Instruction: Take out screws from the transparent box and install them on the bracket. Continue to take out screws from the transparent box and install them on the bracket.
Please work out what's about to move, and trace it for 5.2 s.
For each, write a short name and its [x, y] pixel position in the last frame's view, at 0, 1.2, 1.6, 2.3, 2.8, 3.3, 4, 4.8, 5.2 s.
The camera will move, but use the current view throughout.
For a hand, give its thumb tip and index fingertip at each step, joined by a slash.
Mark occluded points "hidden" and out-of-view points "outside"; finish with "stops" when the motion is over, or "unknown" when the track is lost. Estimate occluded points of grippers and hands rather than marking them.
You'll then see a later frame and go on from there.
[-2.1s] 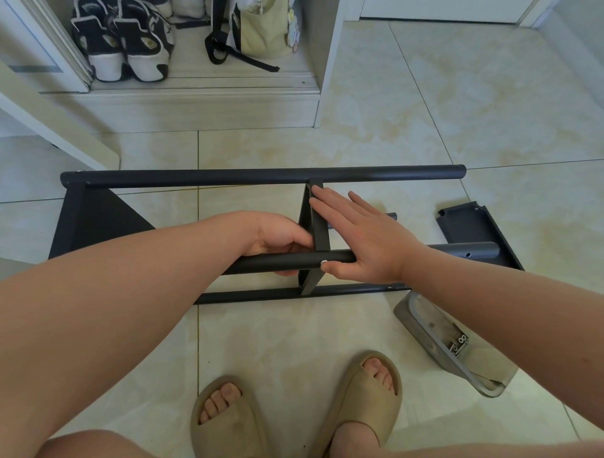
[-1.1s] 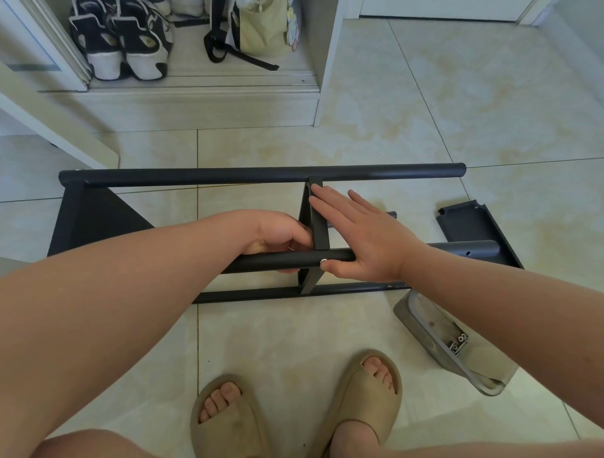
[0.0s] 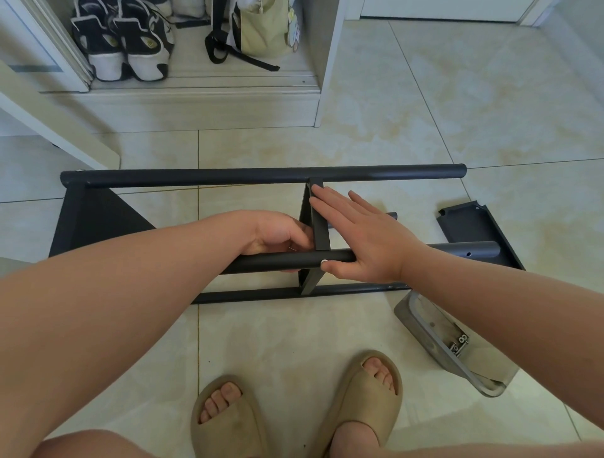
black metal shelf rack: [313, 230] [308, 235] [303, 223] [289, 194] [286, 197] [280, 191] [282, 191] [280, 187] [279, 187]
left hand: [311, 254]/[321, 254] [298, 277]/[276, 276] [254, 220]/[257, 218] [244, 119]/[246, 115] [246, 136]/[245, 119] [299, 209]/[294, 221] [292, 220]/[287, 230] [291, 217]/[286, 233] [287, 208]/[278, 225]
right hand: [320, 260]/[314, 197] [341, 281]/[331, 231] [358, 210]/[353, 192] [312, 121]/[309, 107] [294, 142]/[298, 118] [311, 250]/[314, 234] [319, 240]/[317, 236] [320, 227]/[317, 223] [321, 232]/[316, 218]

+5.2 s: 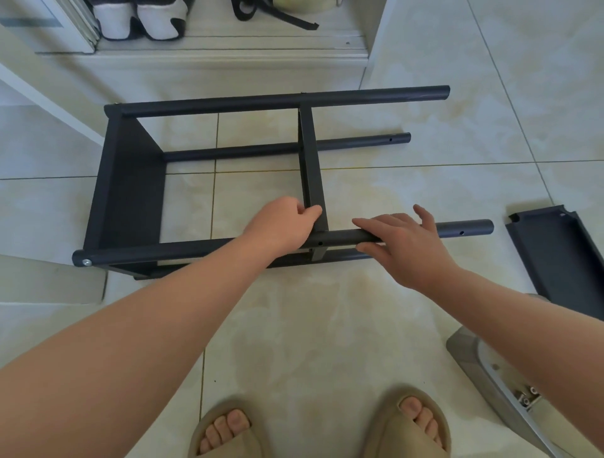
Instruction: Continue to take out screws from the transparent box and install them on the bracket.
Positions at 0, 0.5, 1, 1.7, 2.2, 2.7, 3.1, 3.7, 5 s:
transparent plastic box: [519, 382] [519, 382] [533, 384] [572, 387] [583, 389] [571, 362] stops
small silver screw: hidden hidden hidden hidden hidden [555, 344] [463, 292] [333, 268] [320, 264]
left hand: [318, 206]/[306, 226] [446, 268]/[440, 264] [502, 334]/[485, 338] [523, 364]/[508, 364] [529, 363]/[513, 363] [502, 348]/[497, 344] [411, 284]/[416, 289] [300, 262]/[298, 244] [316, 262]/[327, 255]
right hand: [361, 241]/[355, 220] [490, 319]/[487, 265] [541, 389]/[524, 374] [540, 400]/[522, 378] [531, 392]/[522, 386] [557, 355]/[554, 339] [465, 292]/[462, 280] [349, 277]/[340, 279] [326, 274]/[325, 277]

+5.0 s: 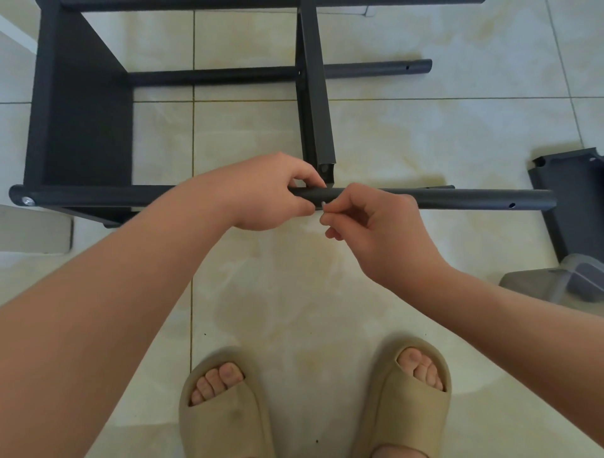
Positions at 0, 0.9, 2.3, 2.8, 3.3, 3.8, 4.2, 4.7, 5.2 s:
black metal shelf rack: [313, 104] [314, 104] [313, 102] [313, 98] [312, 96] [311, 95] [311, 94] [312, 96] [327, 111]
left hand: [318, 202]/[332, 194] [316, 200]/[333, 194] [317, 186]/[316, 191] [330, 151]/[322, 173] [332, 149]/[316, 171] [332, 152]/[316, 173] [331, 151]/[314, 174] [330, 149]/[315, 173] [348, 173]/[333, 191]
right hand: [331, 218]/[329, 220] [331, 218]/[330, 222] [324, 196]/[345, 192] [328, 176]/[348, 183] [329, 170]/[348, 175] [328, 166]/[350, 172] [328, 167]/[347, 175] [328, 169]/[345, 175] [345, 192]/[364, 198]

